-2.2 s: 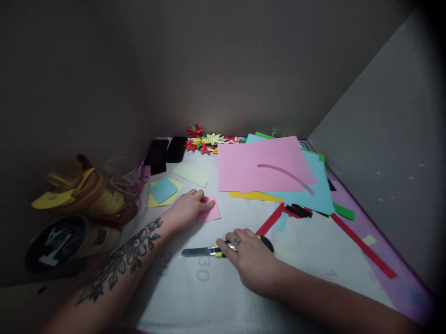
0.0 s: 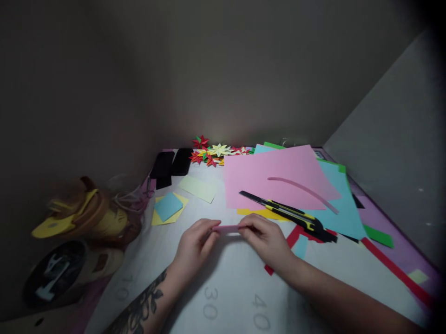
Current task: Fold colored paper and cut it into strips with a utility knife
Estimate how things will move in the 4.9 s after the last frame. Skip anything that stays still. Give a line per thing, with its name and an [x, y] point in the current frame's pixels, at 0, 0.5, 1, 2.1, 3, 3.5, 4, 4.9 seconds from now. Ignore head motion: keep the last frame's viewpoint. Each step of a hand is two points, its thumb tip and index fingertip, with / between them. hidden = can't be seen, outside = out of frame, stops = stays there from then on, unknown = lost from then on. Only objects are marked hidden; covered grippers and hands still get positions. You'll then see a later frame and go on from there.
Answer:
black and yellow utility knife: [290, 214] [290, 214] [290, 214] [290, 214] [290, 214] [290, 214] [290, 214] [276, 208]
small pink paper squares: [229, 229] [214, 218] [174, 210] [216, 227] [219, 227] [219, 229] [208, 220] [188, 213]
small blue and yellow paper squares: [169, 208] [178, 206] hidden hidden hidden hidden hidden hidden
left hand: [214, 232]/[220, 225] [175, 212]/[179, 202] unknown
right hand: [240, 228]/[237, 231] [221, 213]/[220, 215] [181, 208]/[178, 200] [227, 228]/[218, 216] [229, 229]/[216, 220] [231, 227]/[222, 221] [226, 228]/[225, 229] [290, 220]/[278, 206]

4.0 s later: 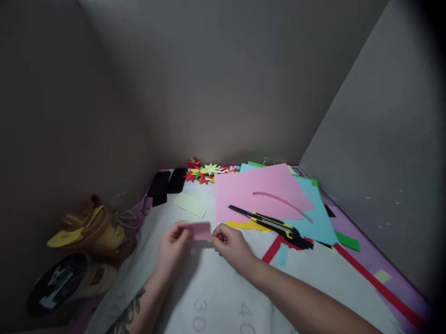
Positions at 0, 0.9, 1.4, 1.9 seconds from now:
black and yellow utility knife: [273, 225] [262, 219] [274, 216] [249, 259]
small pink paper squares: [199, 232] [182, 227] [173, 224] hidden
large pink paper sheet: [259, 194] [259, 194] [263, 187] [269, 188]
right hand: [216, 240]/[215, 241] [273, 230]/[263, 217] [279, 224]/[275, 216] [267, 266]/[251, 251]

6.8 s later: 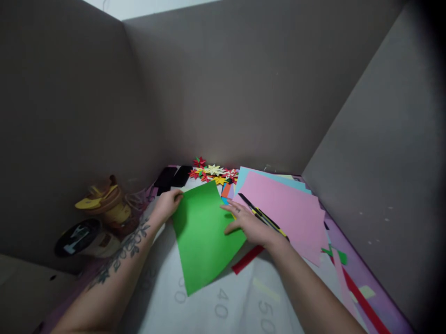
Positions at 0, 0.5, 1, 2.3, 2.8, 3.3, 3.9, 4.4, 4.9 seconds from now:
large green paper sheet: [205, 232] [202, 232] [197, 225] stops
left hand: [183, 197]/[186, 195] [183, 282]/[194, 247] [172, 264]/[185, 259] [172, 250]/[165, 260] [172, 251]/[164, 261] [172, 253]/[164, 264] [169, 256]/[163, 257] [170, 256]/[171, 250] [170, 259]/[176, 247]
right hand: [238, 232]/[223, 231] [232, 251]/[216, 247] [232, 255]/[222, 257] [231, 241]/[235, 235] [233, 243]/[234, 234] [234, 243]/[233, 236] [233, 243]/[232, 239] [234, 243]/[232, 237] [230, 241]/[227, 236]

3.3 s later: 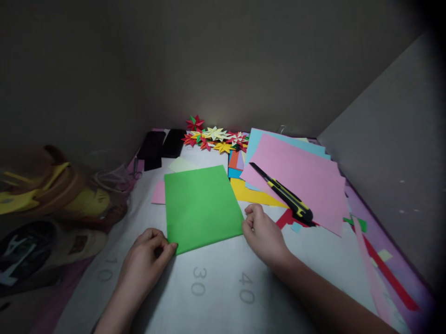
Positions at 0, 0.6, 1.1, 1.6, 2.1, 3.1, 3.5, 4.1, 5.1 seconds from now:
large green paper sheet: [201, 206] [203, 206] [203, 206] [202, 206] [203, 206] [203, 206] [205, 207] [203, 208] [211, 251]
left hand: [175, 243]/[168, 256] [172, 246]/[164, 248] [174, 246]/[174, 237] [174, 249]/[179, 233] [175, 250]/[179, 233] [180, 255]/[181, 234] [188, 236]/[187, 226] [189, 277]/[185, 242] [169, 315]/[197, 280]
right hand: [249, 222]/[247, 214] [248, 222]/[246, 217] [249, 222]/[246, 215] [247, 222]/[242, 216] [186, 299]/[190, 244] [237, 238]/[235, 226] [230, 219]/[235, 213] [239, 288]/[231, 242] [269, 285]/[239, 265]

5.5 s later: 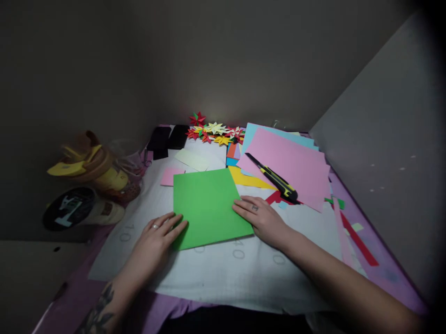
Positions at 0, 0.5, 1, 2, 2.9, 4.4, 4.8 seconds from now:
large green paper sheet: [208, 206] [208, 206] [206, 195] [205, 188] stops
left hand: [164, 237]/[186, 224] [187, 238]/[188, 226] [186, 213]/[184, 218] [182, 204]/[179, 206] [183, 207]/[183, 201] [193, 202]/[208, 206] [198, 204]/[208, 207]
right hand: [249, 215]/[232, 210] [233, 226]/[230, 216] [231, 205]/[231, 209] [230, 196]/[231, 199] [229, 198]/[227, 193] [217, 235]/[208, 221] [178, 244]/[175, 230]

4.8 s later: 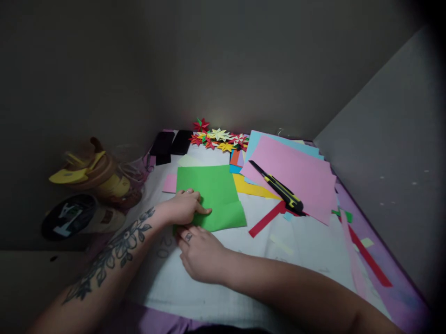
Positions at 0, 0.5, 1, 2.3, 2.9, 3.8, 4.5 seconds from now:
left hand: [201, 212]/[211, 215] [193, 211]/[210, 212] [205, 244]/[215, 226] [220, 257]/[219, 223] unknown
right hand: [180, 255]/[176, 239] [228, 249]/[229, 228] [218, 258]/[217, 224] [222, 210]/[228, 210] [226, 205]/[229, 212] [224, 211]/[220, 203] [227, 264]/[229, 230]

